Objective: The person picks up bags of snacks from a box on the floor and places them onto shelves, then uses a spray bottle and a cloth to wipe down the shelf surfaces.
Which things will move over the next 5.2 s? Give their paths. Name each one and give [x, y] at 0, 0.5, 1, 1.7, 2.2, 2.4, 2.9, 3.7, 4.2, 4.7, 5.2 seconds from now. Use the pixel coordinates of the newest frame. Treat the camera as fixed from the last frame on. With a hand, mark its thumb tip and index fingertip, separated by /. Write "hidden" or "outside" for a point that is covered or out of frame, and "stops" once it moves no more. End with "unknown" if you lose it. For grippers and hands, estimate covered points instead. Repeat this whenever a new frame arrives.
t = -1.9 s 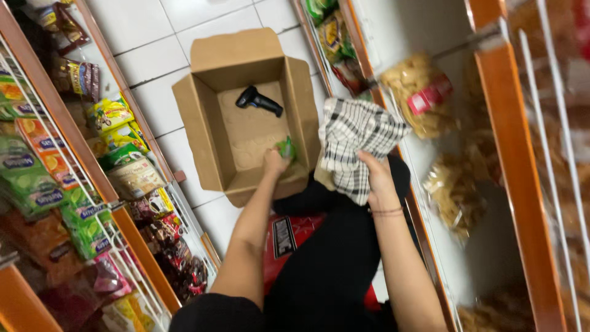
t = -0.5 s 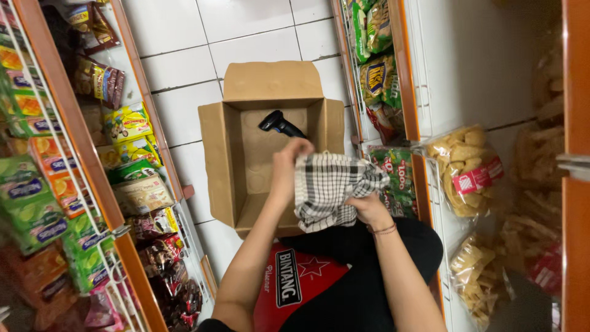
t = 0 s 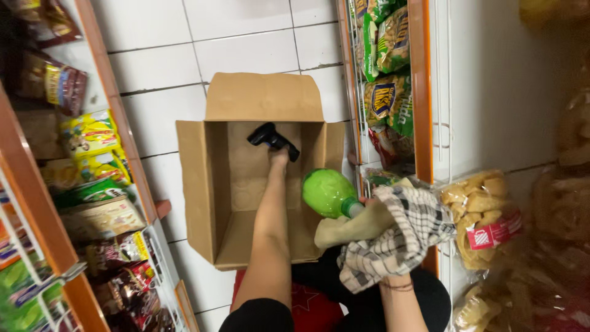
green spray bottle: [330, 194] [331, 194] [342, 210] [384, 301] outside outside hidden hidden hidden hidden outside
checkered cloth bundled with beige rag: [395, 235] [389, 227] [397, 247] outside hidden hidden hidden hidden hidden outside outside
black barcode scanner: [273, 140] [275, 140] [287, 222] outside hidden hidden hidden hidden hidden outside outside
left hand: [289, 139]/[274, 141] [282, 131]/[280, 134] [298, 243]/[291, 216] outside unknown
right hand: [384, 222]/[374, 203] [385, 228]/[373, 212] [397, 251]/[382, 236] outside/[467, 295] unknown

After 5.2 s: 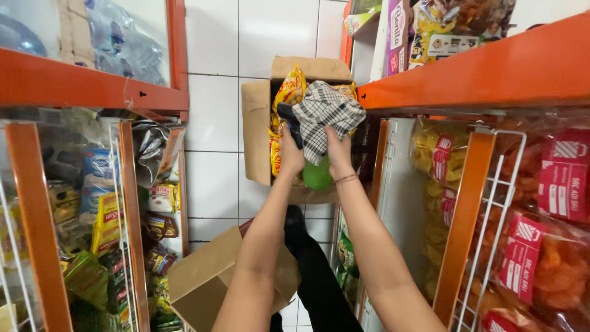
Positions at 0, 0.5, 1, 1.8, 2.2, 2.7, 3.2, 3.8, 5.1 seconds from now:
empty cardboard box: [230, 279] [230, 279] [230, 279] [233, 281] [246, 268] [251, 282] outside outside outside
left hand: [304, 146]/[283, 123] [302, 148]/[280, 126] [278, 171]/[261, 147] [205, 324]/[181, 325] outside outside outside outside outside
right hand: [328, 128]/[331, 119] [321, 130]/[346, 125] [325, 141]/[346, 136] [218, 287]/[205, 280] [230, 273]/[222, 268] [223, 330]/[204, 325] outside outside outside

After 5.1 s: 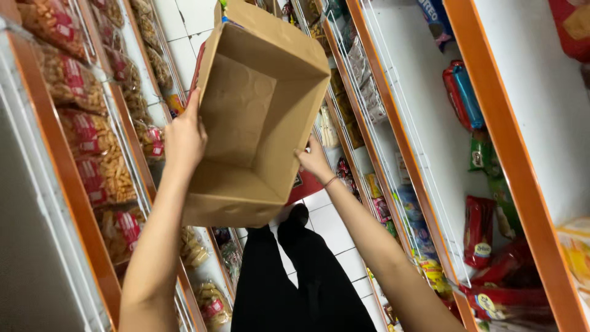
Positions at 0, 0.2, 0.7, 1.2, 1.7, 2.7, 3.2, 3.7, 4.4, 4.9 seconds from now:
empty cardboard box: [254, 120] [242, 101] [253, 99] [262, 109] [258, 92] [262, 108] [266, 100] stops
red Bintang crate: [304, 186] [304, 186] [304, 186] [304, 186] [304, 186] [304, 186] [304, 186] [304, 186] [286, 186] [301, 211]
left hand: [195, 121]/[195, 88] [197, 90]/[209, 55] [226, 77]/[243, 58] [244, 84]/[257, 69] [226, 88]/[229, 66] [231, 125]/[224, 112] [233, 106]/[225, 92] [237, 127]/[227, 113] [258, 172]/[252, 169] [288, 179]/[284, 170]
right hand: [295, 146]/[298, 129] [281, 137]/[283, 129] [273, 129]/[272, 128] [281, 132]/[278, 134] [271, 119]/[272, 119] [275, 129]/[277, 129] [277, 122]/[280, 122] [290, 115]/[294, 106] [318, 171]/[324, 169] [350, 221]/[354, 221]

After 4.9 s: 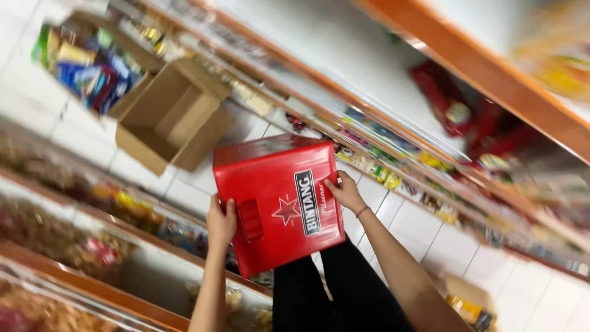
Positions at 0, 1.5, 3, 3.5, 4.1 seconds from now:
red Bintang crate: [279, 203] [401, 254] [381, 195] stops
cardboard box of yellow snack bags: [466, 304] [466, 304] [466, 304] [452, 313] [460, 309]
left hand: [231, 198]/[222, 192] [477, 251]/[479, 244] [492, 288]/[492, 284] [469, 298]/[466, 291] [466, 289]/[465, 287]
right hand: [325, 180]/[330, 175] [455, 312]/[454, 317] outside outside outside

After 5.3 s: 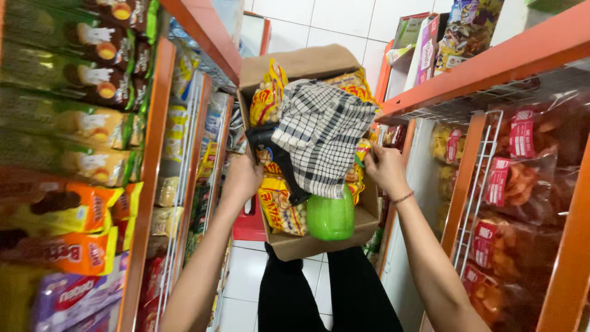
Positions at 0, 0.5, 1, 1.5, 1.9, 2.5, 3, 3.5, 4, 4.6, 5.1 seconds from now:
green spray bottle: [330, 214] [330, 214] [330, 214] [330, 214] [330, 214] [330, 214] [330, 214] [334, 132] [378, 126] [402, 114] hidden
checkered cloth bundled with beige rag: [323, 134] [323, 134] [323, 134] [323, 134] [323, 134] [323, 134] [323, 134] [356, 44] [337, 47] [327, 53] [327, 53]
cardboard box of yellow snack bags: [309, 152] [271, 219] [265, 221] [277, 220] [314, 175] [340, 107] [333, 92] [321, 94] stops
left hand: [258, 166]/[252, 169] [228, 224]/[225, 223] [219, 237]/[217, 237] [231, 250]/[226, 228] [262, 202]/[255, 181] [289, 132]/[284, 116] [278, 115]/[272, 93] [347, 86]/[340, 56] [326, 79]/[312, 70] [446, 48]/outside unknown
right hand: [366, 155]/[370, 152] [319, 217]/[324, 218] [317, 224]/[323, 219] [326, 216]/[331, 216] [360, 175]/[364, 176] [386, 107]/[389, 112] [386, 101]/[395, 96] [323, 122]/[358, 96] [366, 137]/[399, 90] [416, 149]/[380, 64] [300, 168]/[244, 109]

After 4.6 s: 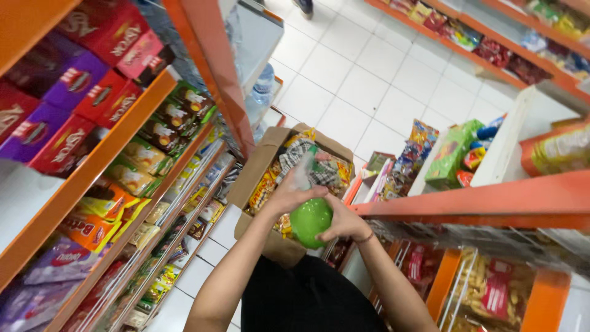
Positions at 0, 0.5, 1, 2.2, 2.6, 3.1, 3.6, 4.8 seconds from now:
green spray bottle: [311, 214] [184, 229] outside outside outside [76, 92] [188, 178] outside
left hand: [324, 193]/[323, 158] [114, 294]/[62, 276] unknown
right hand: [318, 237]/[315, 185] [245, 221]/[232, 187] unknown

